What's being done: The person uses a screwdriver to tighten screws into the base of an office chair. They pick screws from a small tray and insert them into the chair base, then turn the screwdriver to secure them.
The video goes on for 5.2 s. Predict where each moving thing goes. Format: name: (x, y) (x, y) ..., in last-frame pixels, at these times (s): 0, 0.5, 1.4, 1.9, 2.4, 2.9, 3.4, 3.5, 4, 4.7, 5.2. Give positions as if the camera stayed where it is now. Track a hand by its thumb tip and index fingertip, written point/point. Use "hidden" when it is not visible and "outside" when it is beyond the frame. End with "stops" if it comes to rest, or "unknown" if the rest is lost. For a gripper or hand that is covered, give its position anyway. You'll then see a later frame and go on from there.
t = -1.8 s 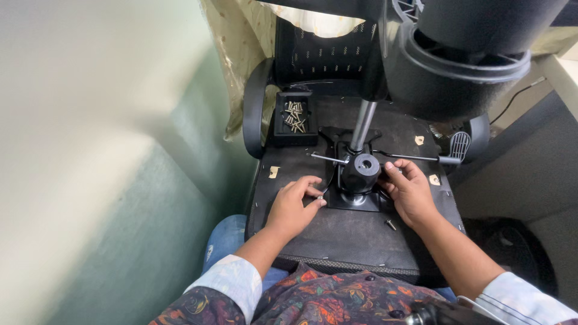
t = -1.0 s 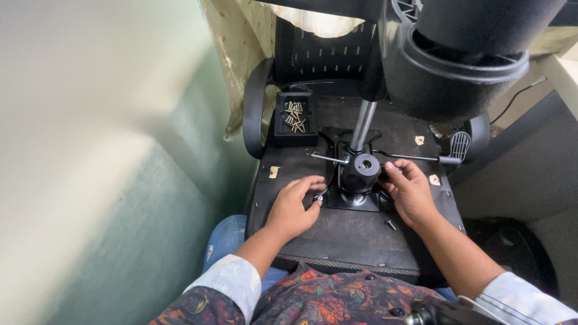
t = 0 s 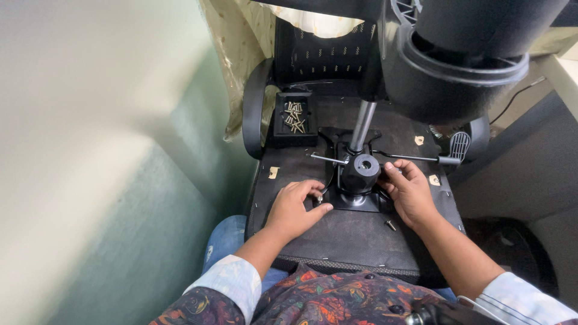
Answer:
left hand: (326, 208)/(320, 188) (325, 205)/(318, 186) (318, 200)/(321, 183) (323, 206)/(320, 181) (325, 204)/(323, 182) (322, 204)/(317, 180) (324, 203)/(322, 172) (320, 201)/(321, 175) (326, 205)/(317, 176) (327, 204)/(319, 182) (324, 203)/(320, 184)

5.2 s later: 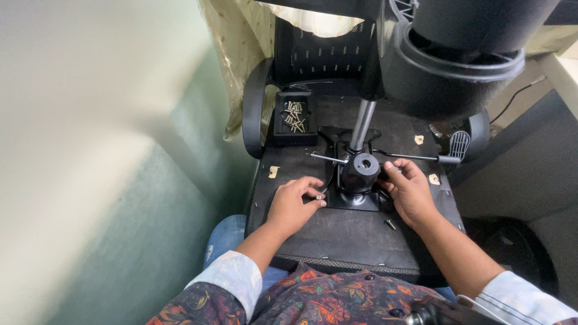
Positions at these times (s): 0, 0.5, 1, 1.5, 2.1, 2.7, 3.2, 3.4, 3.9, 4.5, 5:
black screw tray: (295, 119) (295, 119) (295, 119) (299, 119) (299, 137) (299, 139) stops
metal screw: (319, 197) (308, 186) (326, 153) stops
metal screw: hidden hidden hidden hidden hidden hidden hidden (306, 155) (316, 169) (326, 181) hidden
left hand: (323, 202)/(320, 184) (320, 193)/(309, 181) (307, 186)/(299, 153) (301, 164)/(296, 133) (301, 147)/(298, 145) (299, 150)/(301, 145) (301, 155)/(302, 158) (304, 157)/(302, 155) (317, 173)/(307, 161) (328, 184)/(321, 174) (296, 150)/(297, 146)

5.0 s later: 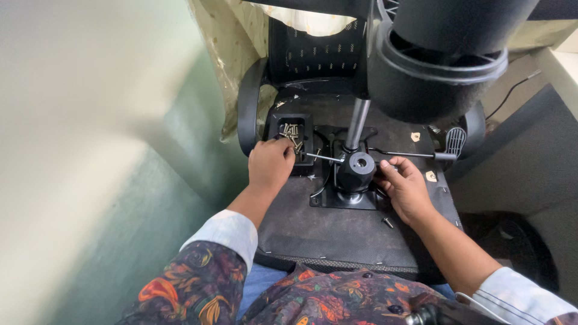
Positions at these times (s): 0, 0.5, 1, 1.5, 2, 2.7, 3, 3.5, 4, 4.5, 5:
metal screw: hidden hidden hidden hidden hidden hidden hidden hidden hidden (308, 158) (322, 169)
left hand: (290, 149)/(291, 145) (295, 153)/(296, 149) (294, 145)/(290, 140) (323, 159)/(325, 144) (331, 164)/(336, 159) (291, 150)/(290, 149) (297, 145)/(294, 138) (289, 151)/(291, 149) (301, 142)/(308, 134) (312, 161)/(305, 147) (325, 174)/(317, 163)

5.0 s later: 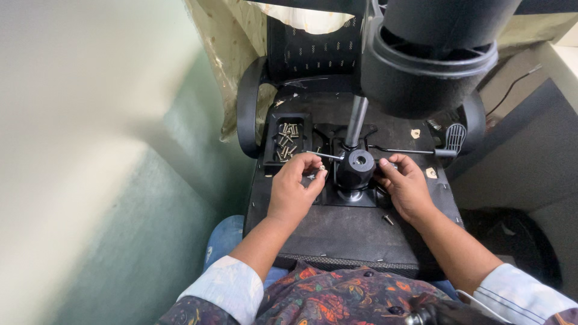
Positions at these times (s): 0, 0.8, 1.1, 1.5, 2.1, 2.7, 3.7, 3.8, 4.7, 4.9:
black-handled screwdriver: (340, 158) (340, 158) (344, 154) (365, 132) (351, 159) (346, 159) (338, 164) (334, 166) (328, 170) (325, 162)
metal screw: (322, 168) (312, 196) stops
left hand: (324, 173)/(317, 162) (315, 197)/(310, 191) (316, 199)/(313, 193) (313, 198)/(311, 187) (314, 198)/(309, 184) (314, 199)/(309, 186) (314, 200)/(310, 187) (313, 200)/(310, 188) (311, 200)/(313, 178) (311, 200)/(310, 173)
right hand: (384, 161)/(387, 159) (377, 171)/(384, 158) (385, 162)/(392, 148) (394, 131)/(404, 115) (366, 151)/(367, 122) (357, 154)/(359, 122) (346, 161)/(348, 129) (343, 168)/(343, 138) (329, 165)/(327, 134) (336, 154)/(325, 125)

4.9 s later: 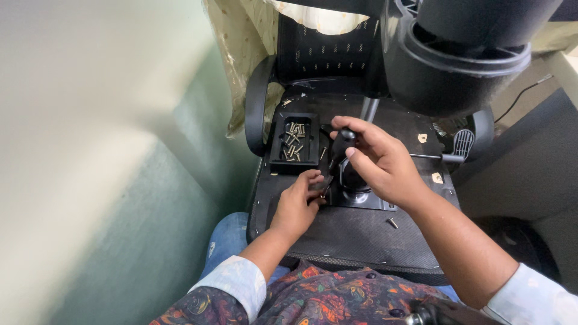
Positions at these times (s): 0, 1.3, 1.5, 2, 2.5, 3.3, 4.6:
left hand: (318, 200)/(318, 173) (308, 191)/(309, 177) (313, 194)/(314, 182) (316, 197)/(316, 183) (322, 202)/(318, 184) stops
right hand: (349, 154)/(339, 124) (329, 155)/(331, 131) (342, 148)/(335, 125) (352, 144)/(343, 125) (339, 150)/(333, 129) (325, 157)/(326, 134) (335, 152)/(339, 127)

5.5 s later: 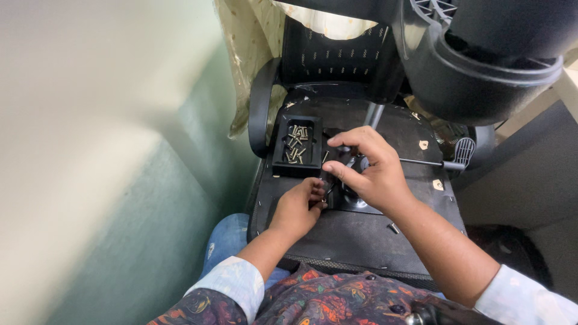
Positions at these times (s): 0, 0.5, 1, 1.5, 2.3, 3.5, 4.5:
black-handled screwdriver: (333, 162) (335, 168) (337, 166) (335, 169) (336, 164) (325, 149) (328, 146)
left hand: (322, 205)/(320, 185) (320, 204)/(320, 184) (320, 204)/(320, 185) (320, 205)/(320, 185) (322, 204)/(321, 184) (344, 135)/(334, 120) (344, 135)/(335, 128)
right hand: (328, 166)/(334, 143) (334, 156)/(338, 138) (339, 155)/(344, 129) (333, 160)/(338, 134) (339, 155)/(345, 125) (382, 140)/(372, 115) (389, 166)/(381, 163)

